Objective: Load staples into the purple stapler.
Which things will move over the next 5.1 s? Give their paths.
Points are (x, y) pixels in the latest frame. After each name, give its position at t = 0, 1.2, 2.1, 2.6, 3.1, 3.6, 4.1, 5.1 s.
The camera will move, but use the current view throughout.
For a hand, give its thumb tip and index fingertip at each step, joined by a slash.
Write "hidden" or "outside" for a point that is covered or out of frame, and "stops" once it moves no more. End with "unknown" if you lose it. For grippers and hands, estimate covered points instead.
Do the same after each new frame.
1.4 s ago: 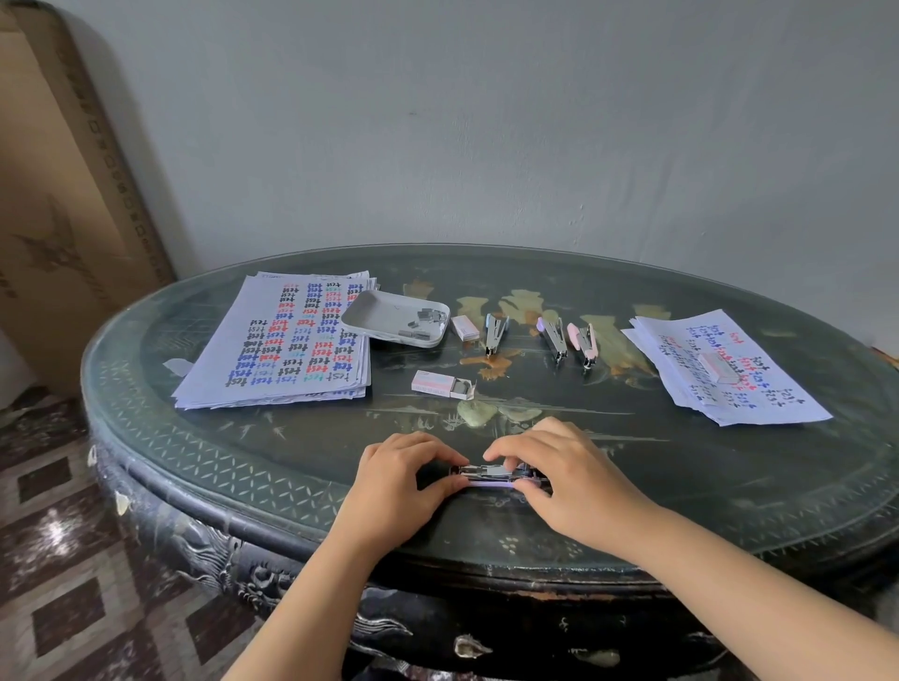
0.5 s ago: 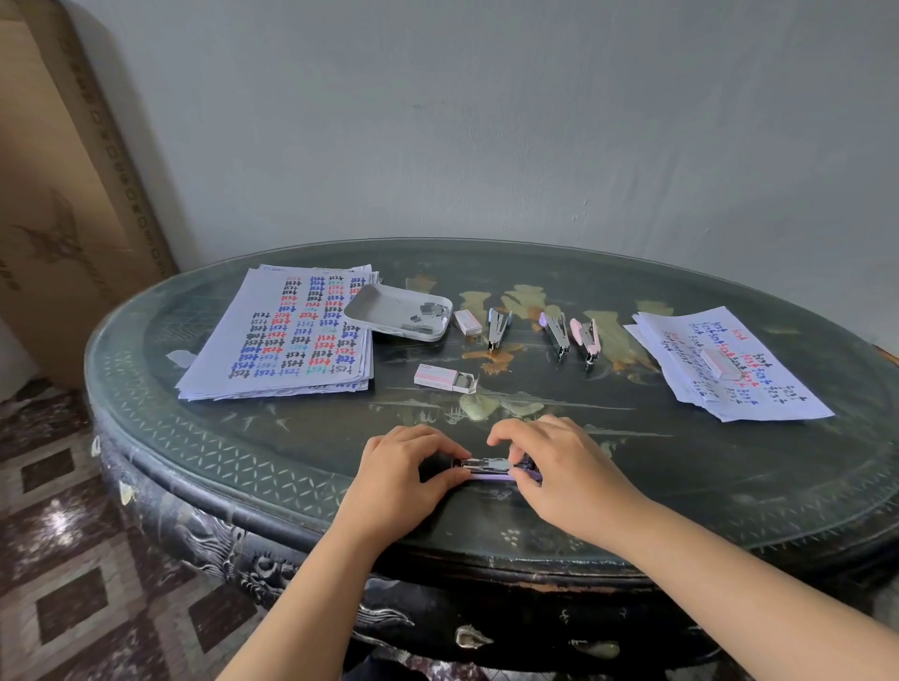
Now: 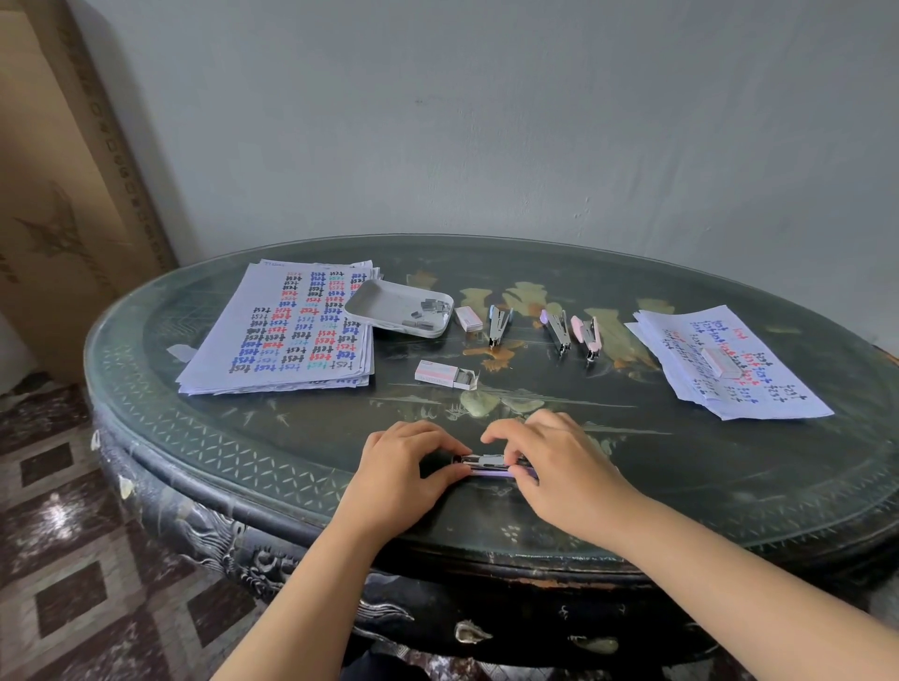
purple stapler: (494, 468) (498, 467) (498, 464) (496, 466) (511, 455) (499, 461) (494, 459) (544, 445)
left hand: (472, 467)/(468, 453) (470, 470)/(468, 455) (470, 469)/(466, 458) (471, 469)/(469, 455) (473, 467)/(466, 457) (473, 473)/(470, 460) (490, 500)/(473, 431) (464, 452)/(456, 431)
right hand: (514, 465)/(483, 445) (525, 466)/(520, 438) (514, 462)/(506, 445) (514, 488)/(488, 457) (564, 473)/(582, 463) (515, 464)/(520, 448) (500, 488)/(502, 433) (531, 454)/(553, 449)

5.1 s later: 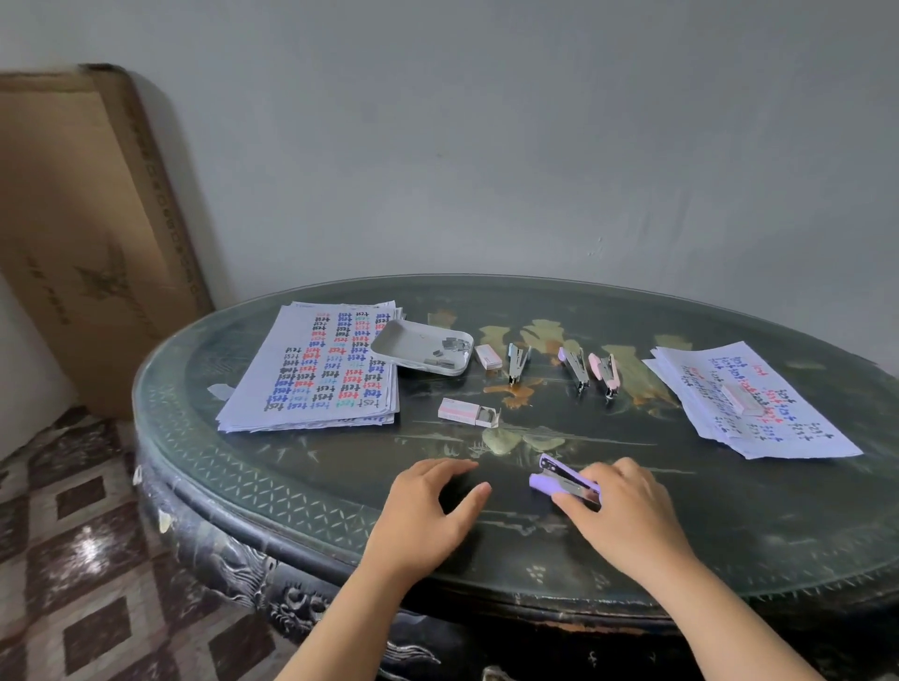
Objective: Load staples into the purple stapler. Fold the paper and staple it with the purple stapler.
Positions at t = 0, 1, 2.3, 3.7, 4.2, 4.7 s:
purple stapler: (566, 482) (650, 479) stops
paper sheet with colored writing: (319, 365) (306, 362) (467, 501) (505, 524) (504, 528) (511, 529)
left hand: (488, 489)/(480, 468) (243, 397)/(232, 402) (369, 485)/(363, 468) (402, 462)/(411, 464) (438, 513)/(428, 470) (496, 516)/(466, 454)
right hand: (554, 492)/(575, 487) (315, 433)/(333, 378) (510, 470)/(501, 461) (548, 536)/(522, 491) (557, 562)/(530, 508) (548, 523)/(527, 506)

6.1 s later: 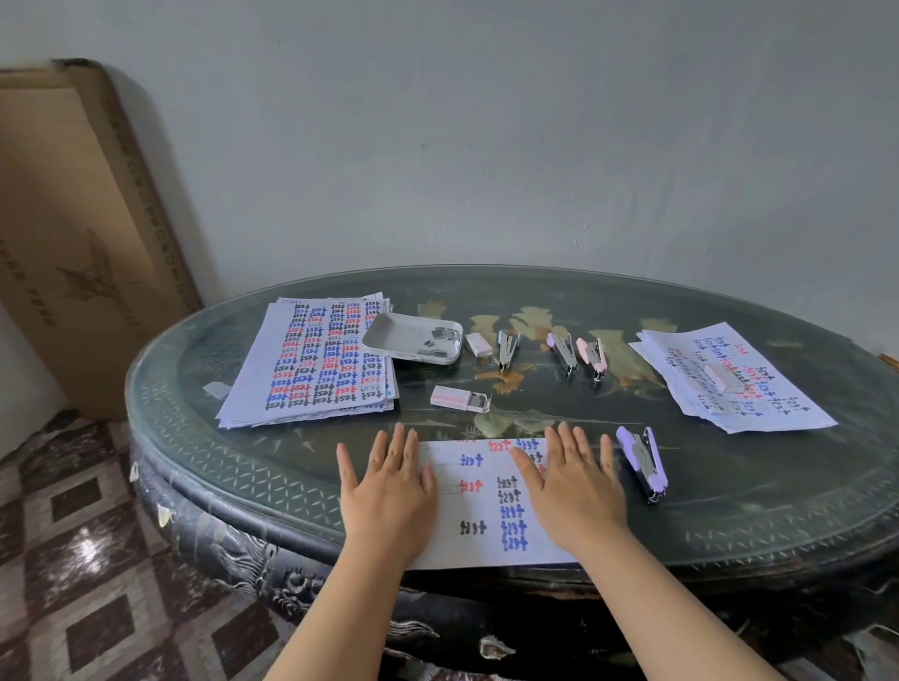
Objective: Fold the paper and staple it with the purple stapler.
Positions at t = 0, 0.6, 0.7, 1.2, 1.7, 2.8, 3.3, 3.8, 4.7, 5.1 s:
purple stapler: (643, 462) (643, 462) (642, 458) (638, 443) (596, 383) (488, 429) (486, 440) (544, 444) (547, 447) (612, 442)
paper sheet with colored writing: (485, 503) (504, 513) (505, 502) (505, 504) (528, 516) (541, 551) (550, 559) (521, 543) (528, 547) (511, 536)
left hand: (422, 460)/(407, 423) (430, 459)/(384, 421) (437, 455)/(386, 420) (427, 440)/(420, 479) (452, 450)/(454, 490) (468, 465)/(447, 508) (477, 477)/(471, 515) (453, 470)/(454, 494) (449, 485)/(459, 502) (427, 475)/(440, 483)
right hand: (520, 454)/(553, 422) (536, 457)/(552, 449) (545, 438)/(556, 441) (614, 437)/(662, 445) (568, 383)/(549, 379) (469, 466)/(467, 451) (470, 479)/(478, 452) (529, 487)/(527, 472) (530, 494)/(531, 468) (599, 495)/(588, 467)

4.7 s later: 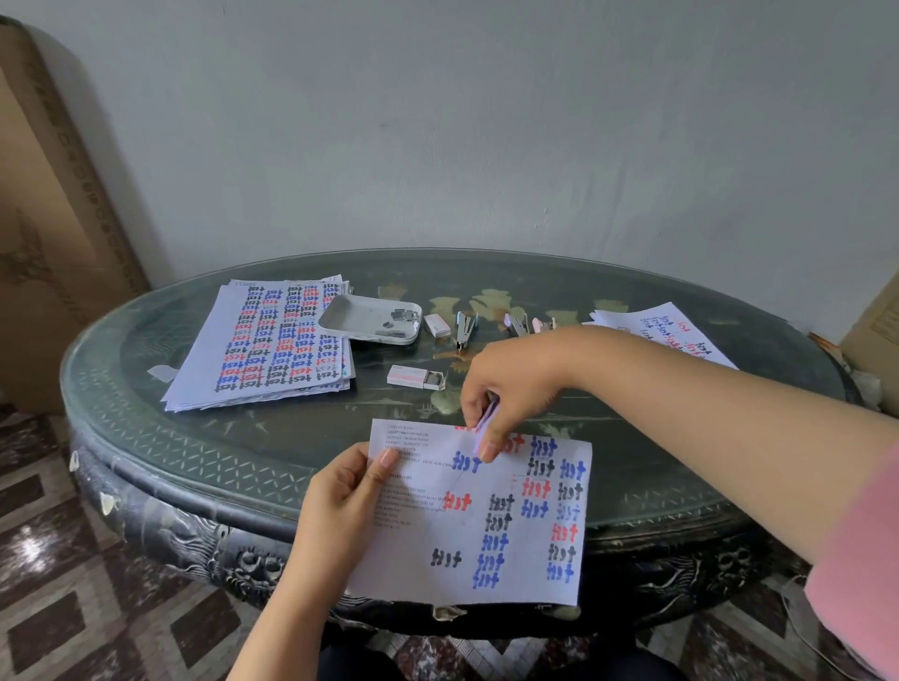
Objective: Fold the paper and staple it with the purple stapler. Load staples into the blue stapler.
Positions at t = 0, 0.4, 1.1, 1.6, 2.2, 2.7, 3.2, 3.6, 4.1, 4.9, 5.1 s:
purple stapler: (486, 413) (548, 407) (554, 408) (572, 430) (597, 447) (597, 447) (597, 447) (597, 447) (597, 447) (503, 356) (500, 328)
paper sheet with colored writing: (472, 511) (455, 501) (445, 496) (444, 487) (484, 456) (670, 357) (710, 367) (682, 366) (667, 350) (680, 352) (680, 352)
left hand: (396, 455)/(407, 472) (373, 446)/(389, 454) (368, 444)/(383, 461) (366, 432)/(383, 446) (438, 376)/(439, 402) (597, 345)/(579, 325) (687, 367)/(664, 337) (680, 344)/(659, 315) (627, 350)/(614, 326) (433, 395)/(410, 392) (432, 393)/(410, 392)
right hand: (475, 461)/(478, 437) (540, 459)/(532, 435) (536, 451)/(539, 431) (555, 440)/(566, 427) (548, 411)/(540, 397) (744, 366)/(739, 368) (795, 354)/(792, 348) (747, 340)/(747, 344) (680, 368)/(690, 362) (493, 362)/(516, 374) (493, 327)/(506, 327)

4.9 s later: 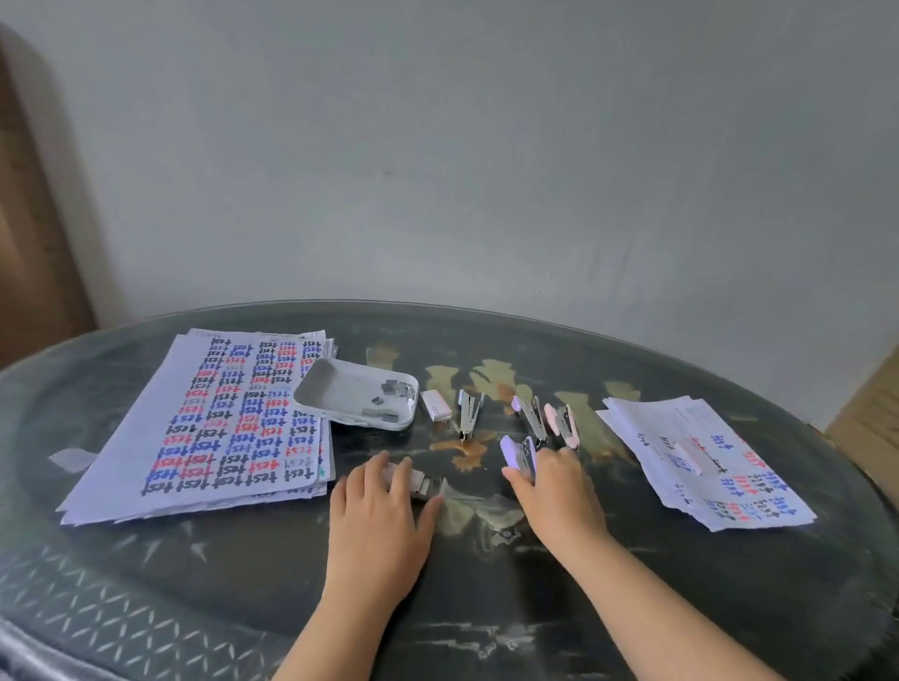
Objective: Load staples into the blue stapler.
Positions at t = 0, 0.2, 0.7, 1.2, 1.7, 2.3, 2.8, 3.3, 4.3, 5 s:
purple stapler: (520, 458) (512, 417) (509, 421) stops
blue stapler: (469, 414) (469, 414) (465, 405) (484, 451) (497, 605) (488, 565) (505, 571) (492, 601) (489, 553) (470, 630)
left hand: (435, 511)/(404, 498) (434, 508)/(403, 496) (434, 496)/(402, 481) (434, 492)/(401, 457) (471, 591)/(456, 566) (481, 579)/(467, 528) (507, 582)/(518, 562) (436, 586)/(436, 573) (436, 619)/(432, 587) (430, 630)/(434, 613)
right hand: (508, 466)/(535, 482) (505, 417)/(518, 415) (453, 404)/(488, 406) (493, 465)/(513, 489) (495, 627)/(516, 632) (506, 573)/(498, 519) (525, 560)/(509, 558) (582, 578)/(553, 566) (502, 584)/(511, 500) (481, 641)/(434, 629)

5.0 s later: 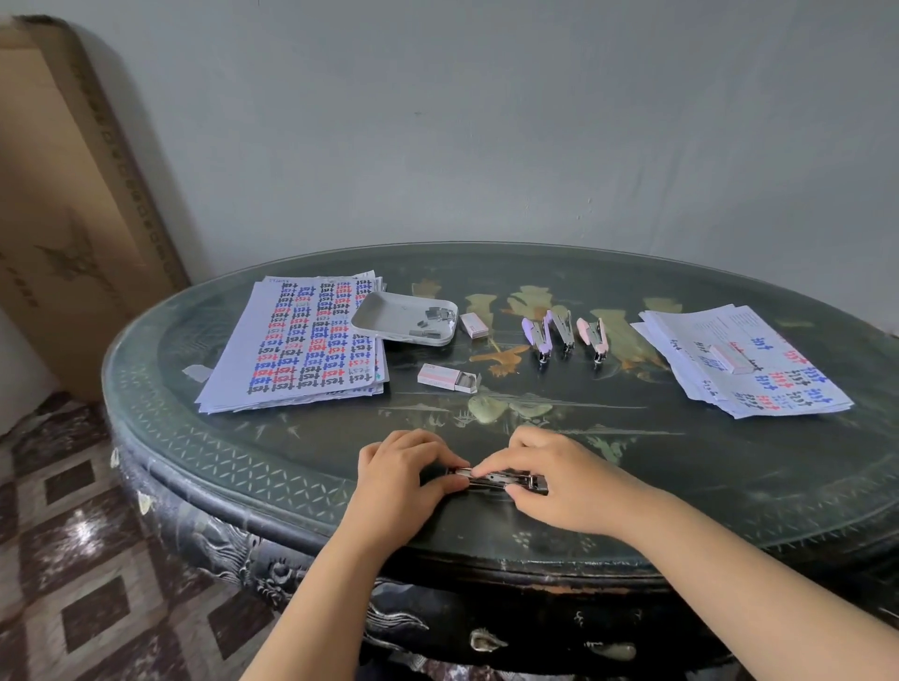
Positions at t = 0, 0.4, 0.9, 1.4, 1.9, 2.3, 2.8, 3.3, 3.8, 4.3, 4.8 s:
blue stapler: (499, 480) (507, 477) (493, 482) (493, 478) (491, 480) (491, 481) (490, 479) (499, 478) (518, 473) stops
short piece of staples: hidden hidden hidden hidden hidden hidden hidden (493, 454) (503, 408) (470, 354) (421, 329)
left hand: (467, 481)/(469, 469) (466, 481)/(463, 479) (468, 482)/(466, 470) (467, 481)/(466, 469) (468, 484)/(466, 471) (470, 481)/(466, 471) (470, 482)/(467, 472) (468, 480)/(466, 469) (470, 474)/(470, 455) (410, 394)/(411, 387) (393, 382)/(380, 351)
right hand: (506, 486)/(468, 475) (523, 486)/(530, 475) (518, 473)/(466, 472) (508, 469)/(487, 471) (495, 471)/(464, 474) (498, 471)/(473, 473) (497, 473)/(500, 470) (500, 455)/(509, 458) (523, 419)/(506, 409) (483, 352)/(470, 356) (431, 328)/(424, 329)

